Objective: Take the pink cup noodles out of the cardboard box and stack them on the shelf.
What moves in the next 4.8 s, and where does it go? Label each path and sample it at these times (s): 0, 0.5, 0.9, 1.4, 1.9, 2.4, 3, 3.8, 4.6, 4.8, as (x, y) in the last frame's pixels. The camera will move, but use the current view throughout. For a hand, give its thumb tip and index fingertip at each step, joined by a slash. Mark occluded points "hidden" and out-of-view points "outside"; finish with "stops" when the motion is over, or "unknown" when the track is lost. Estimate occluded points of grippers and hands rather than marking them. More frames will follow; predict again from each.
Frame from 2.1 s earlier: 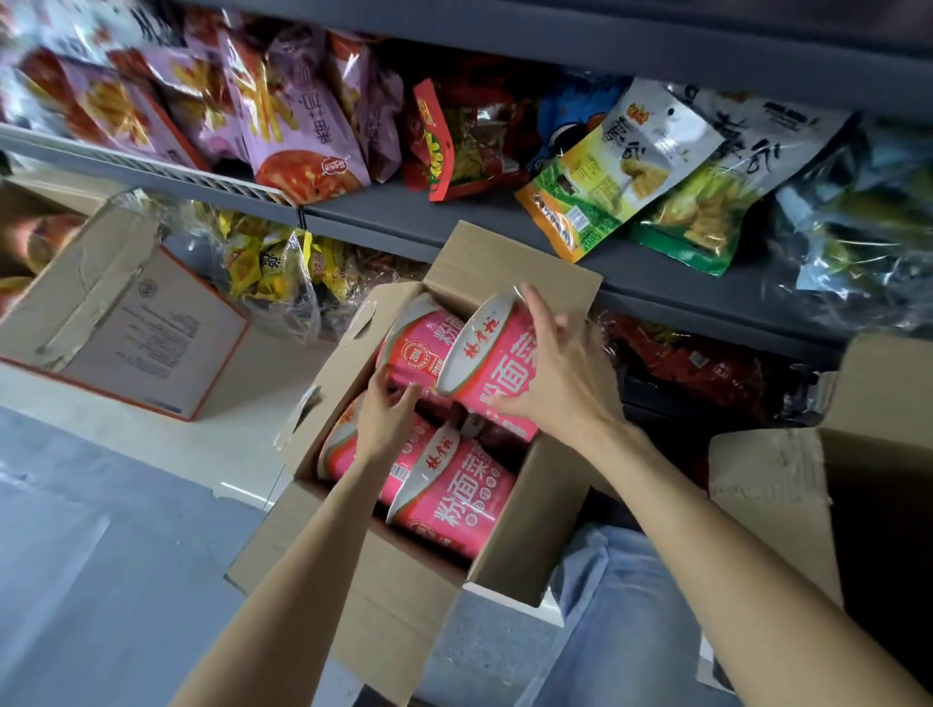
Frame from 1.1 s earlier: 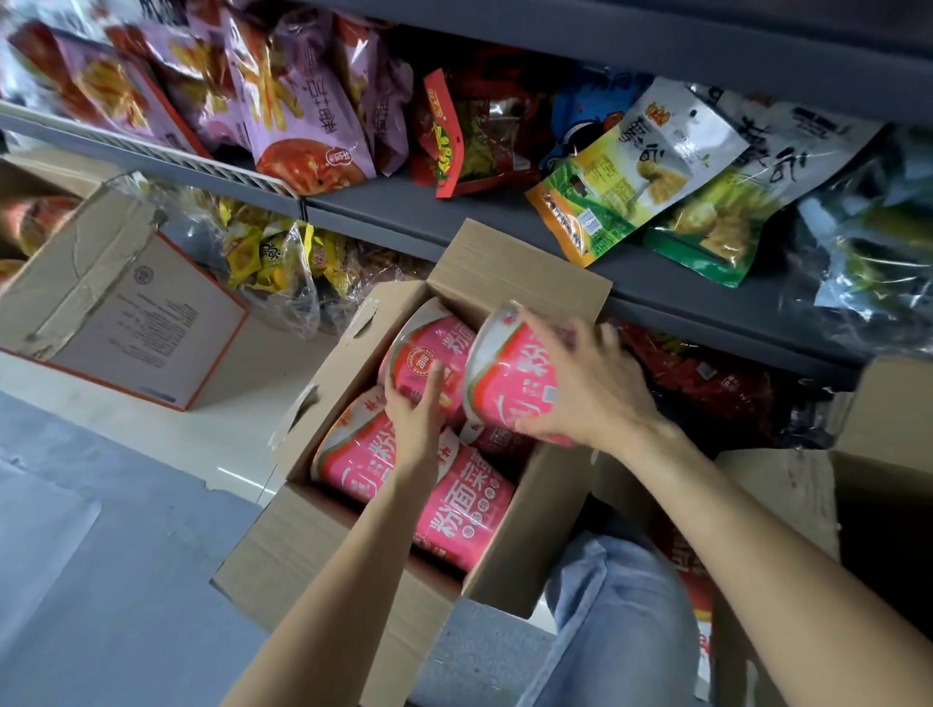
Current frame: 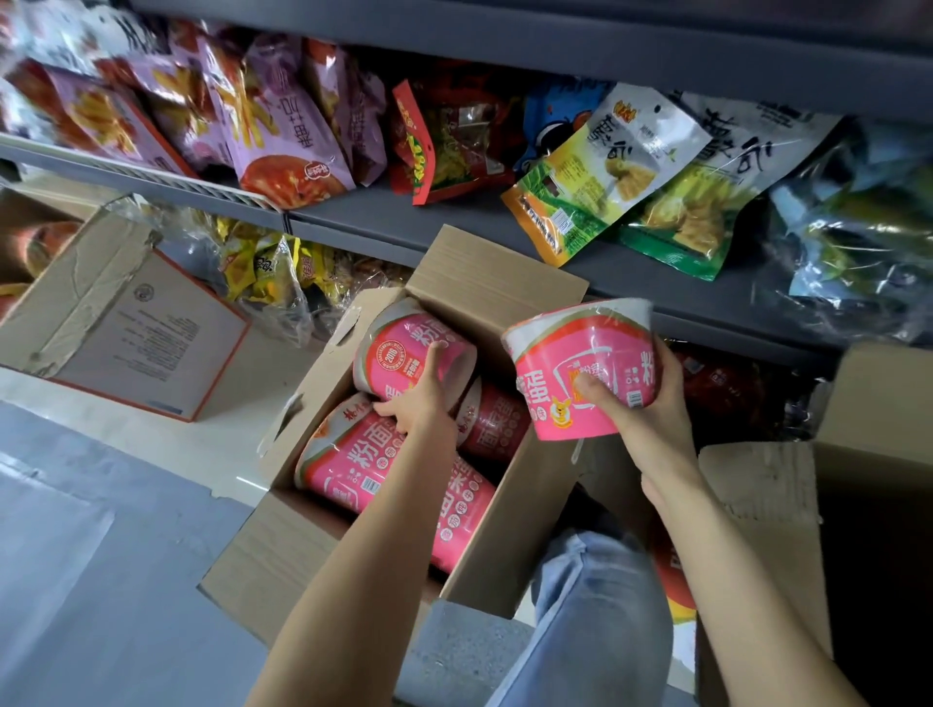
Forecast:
pink cup noodles: (583, 369) (600, 385) (686, 331) outside outside outside outside stops
pink cup noodles: (415, 354) (423, 355) (390, 297) hidden outside outside stops
pink cup noodles: (350, 455) (350, 455) (350, 455) (350, 455) (350, 455) (350, 455) (350, 455) (350, 455) (361, 389) (359, 381)
pink cup noodles: (458, 513) (458, 513) (458, 513) (458, 513) (458, 513) (458, 513) (458, 513) (404, 495) (457, 416) (462, 405)
left hand: (442, 344)/(379, 408) (448, 337)/(396, 404) (436, 354)/(348, 301) outside outside outside (268, 497)/(278, 457) (309, 474)/(287, 460) (410, 393)/(386, 418) (402, 379)/(348, 431)
right hand: (579, 379)/(639, 330) (600, 396)/(665, 346) (717, 365)/(763, 296) outside outside outside (493, 536)/(480, 493) (392, 564)/(403, 433) (452, 468)/(452, 346) (457, 454)/(460, 333)

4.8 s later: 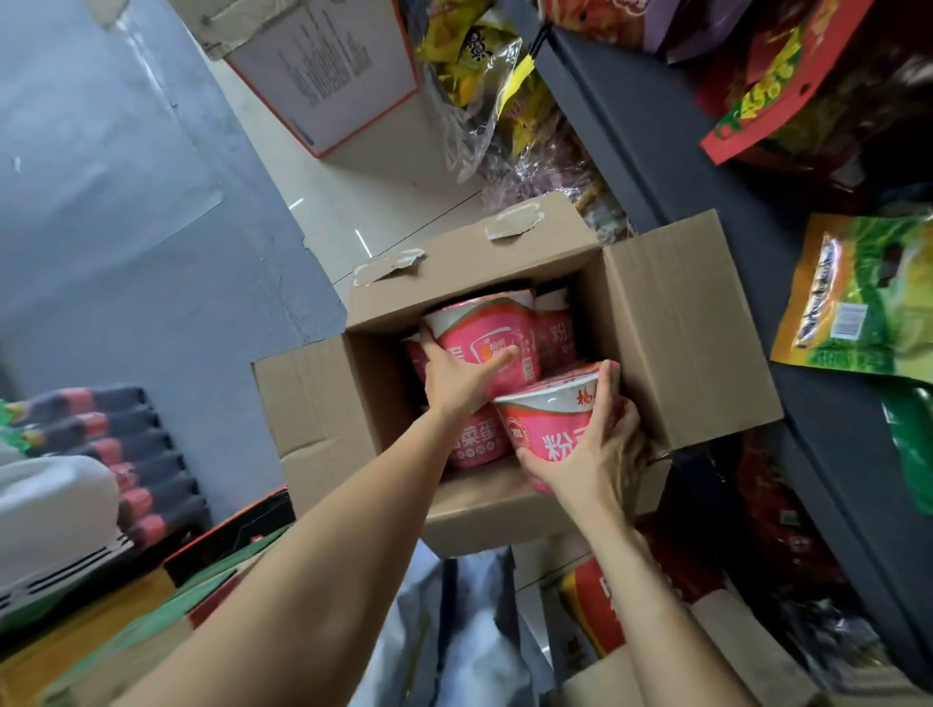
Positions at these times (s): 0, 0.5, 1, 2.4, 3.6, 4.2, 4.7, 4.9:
pink cup noodles: (485, 344) (433, 360) (403, 307) hidden hidden hidden hidden hidden
left hand: (524, 345)/(441, 332) (452, 381)/(387, 322) (412, 360)/(359, 254) unknown
right hand: (517, 453)/(615, 363) (511, 455)/(618, 363) (515, 406)/(692, 391) unknown

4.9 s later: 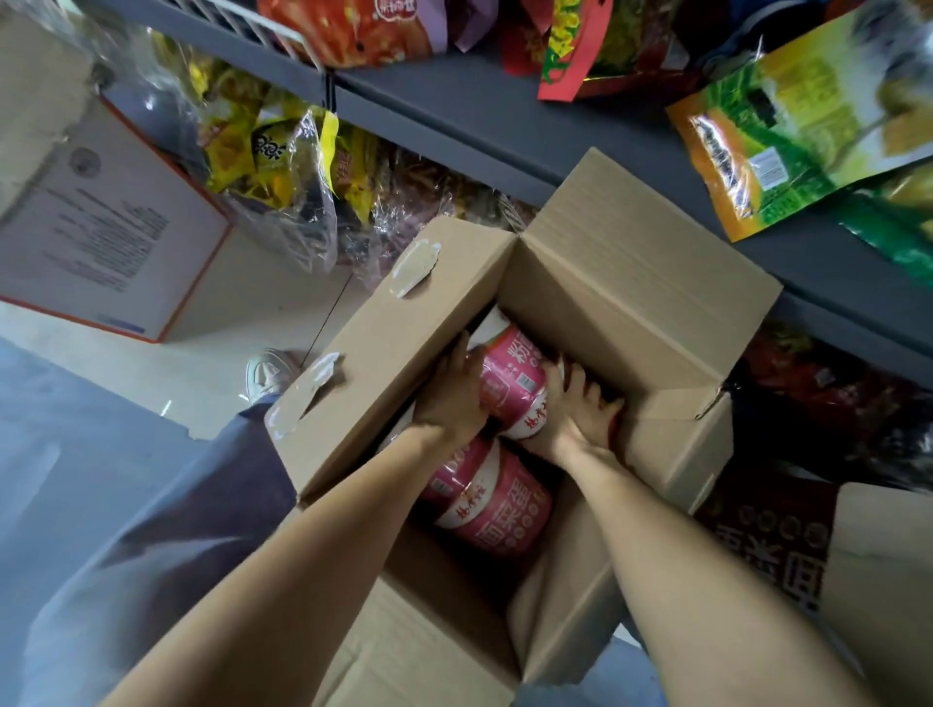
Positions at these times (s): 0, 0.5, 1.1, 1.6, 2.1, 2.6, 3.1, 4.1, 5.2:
pink cup noodles: (507, 367) (507, 367) (507, 367) (561, 395) (567, 392) hidden hidden hidden hidden
pink cup noodles: (566, 408) (559, 413) (691, 398) (772, 371) (759, 368) hidden hidden hidden hidden
pink cup noodles: (449, 466) (449, 466) (449, 466) (449, 466) (449, 466) (449, 466) (449, 466) hidden (420, 448)
left hand: (481, 397)/(479, 335) (466, 416)/(484, 355) (488, 419)/(482, 371) (559, 415)/(526, 336) (553, 392)/(521, 330) (645, 566)/(558, 290) unknown
right hand: (510, 442)/(551, 359) (534, 435)/(572, 353) (646, 472)/(793, 361) (709, 426)/(913, 332) (675, 421)/(855, 319) unknown

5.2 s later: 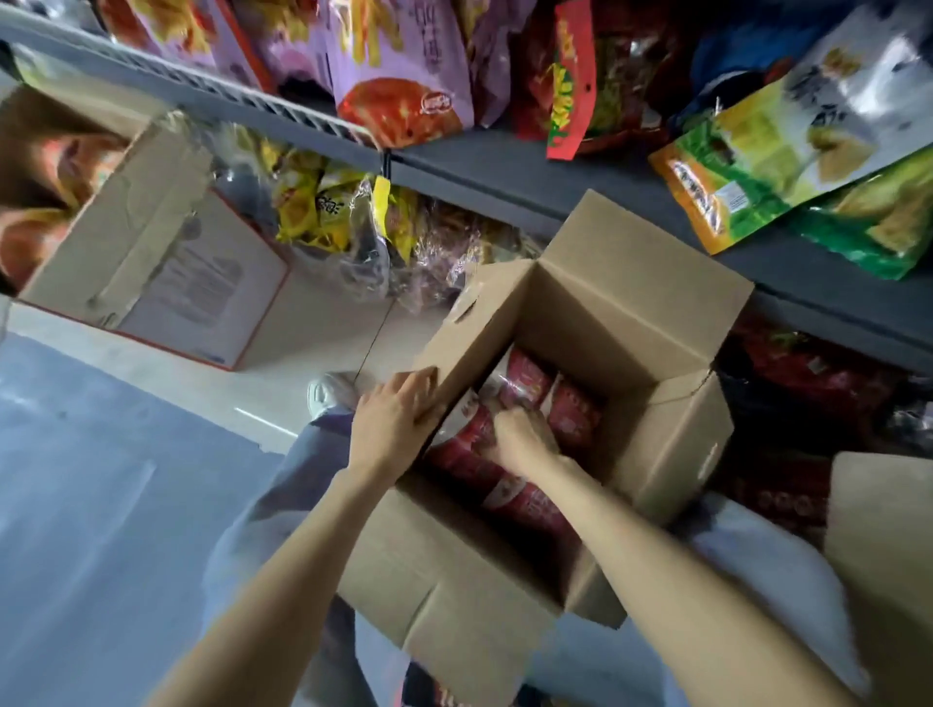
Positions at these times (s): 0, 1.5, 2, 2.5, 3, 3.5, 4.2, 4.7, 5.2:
pink cup noodles: (466, 437) (763, 366) (743, 363) (745, 357) (755, 381) outside hidden hidden outside
pink cup noodles: (528, 503) (538, 481) (552, 447) (552, 457) (554, 426) (507, 247) outside outside outside
left hand: (445, 403)/(434, 372) (537, 436)/(540, 428) (550, 489)/(538, 410) (538, 466)/(584, 422) (562, 467)/(553, 374) (447, 264)/(455, 254) outside outside outside
right hand: (481, 439)/(484, 392) (714, 406)/(840, 364) (702, 412)/(822, 353) (705, 416)/(824, 344) (708, 429)/(857, 355) outside unknown

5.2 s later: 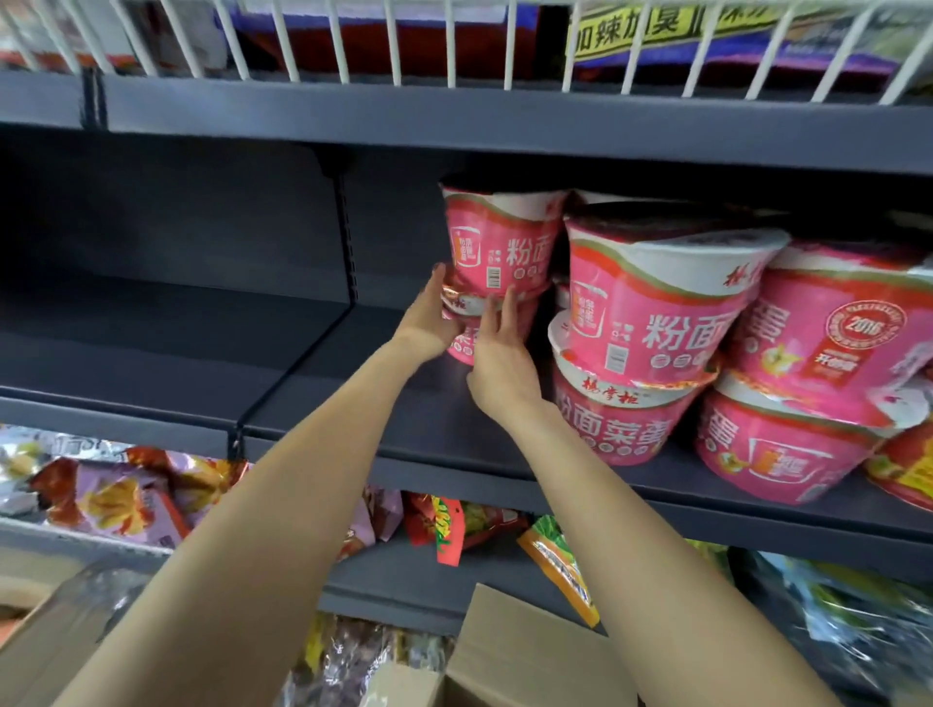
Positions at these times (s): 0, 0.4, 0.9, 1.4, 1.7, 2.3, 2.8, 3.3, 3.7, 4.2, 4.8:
pink cup noodles: outside outside outside outside outside outside (514, 631) (471, 380) (467, 411) stops
left hand: (470, 321)/(450, 266) (384, 514)/(389, 484) outside outside outside outside outside/(396, 604) (462, 427)/(441, 367) outside/(390, 703) outside outside
right hand: (483, 367)/(495, 292) (460, 524)/(444, 495) outside outside outside outside outside/(598, 563) (495, 430)/(520, 368) outside/(464, 697) outside outside

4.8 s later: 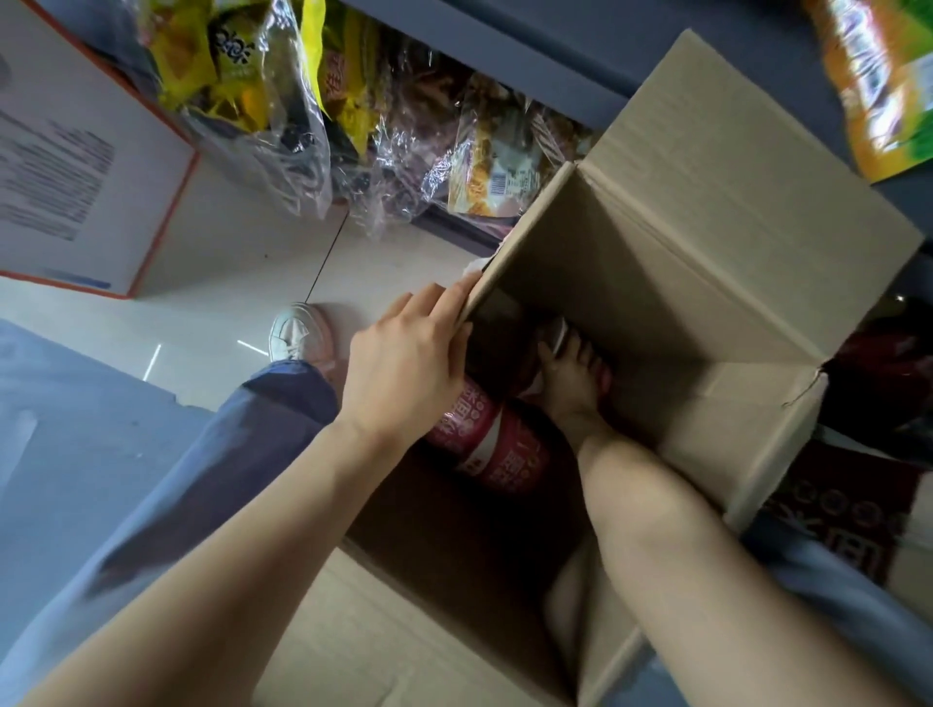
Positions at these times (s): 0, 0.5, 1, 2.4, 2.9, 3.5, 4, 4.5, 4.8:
pink cup noodles: (566, 372) (629, 400) hidden hidden hidden hidden hidden hidden hidden
pink cup noodles: (461, 418) (461, 418) (461, 418) (461, 418) (451, 414) (461, 399) (686, 462) hidden hidden
left hand: (464, 324)/(468, 269) (521, 442)/(477, 284) unknown
right hand: (525, 376)/(538, 336) (581, 447)/(671, 385) unknown

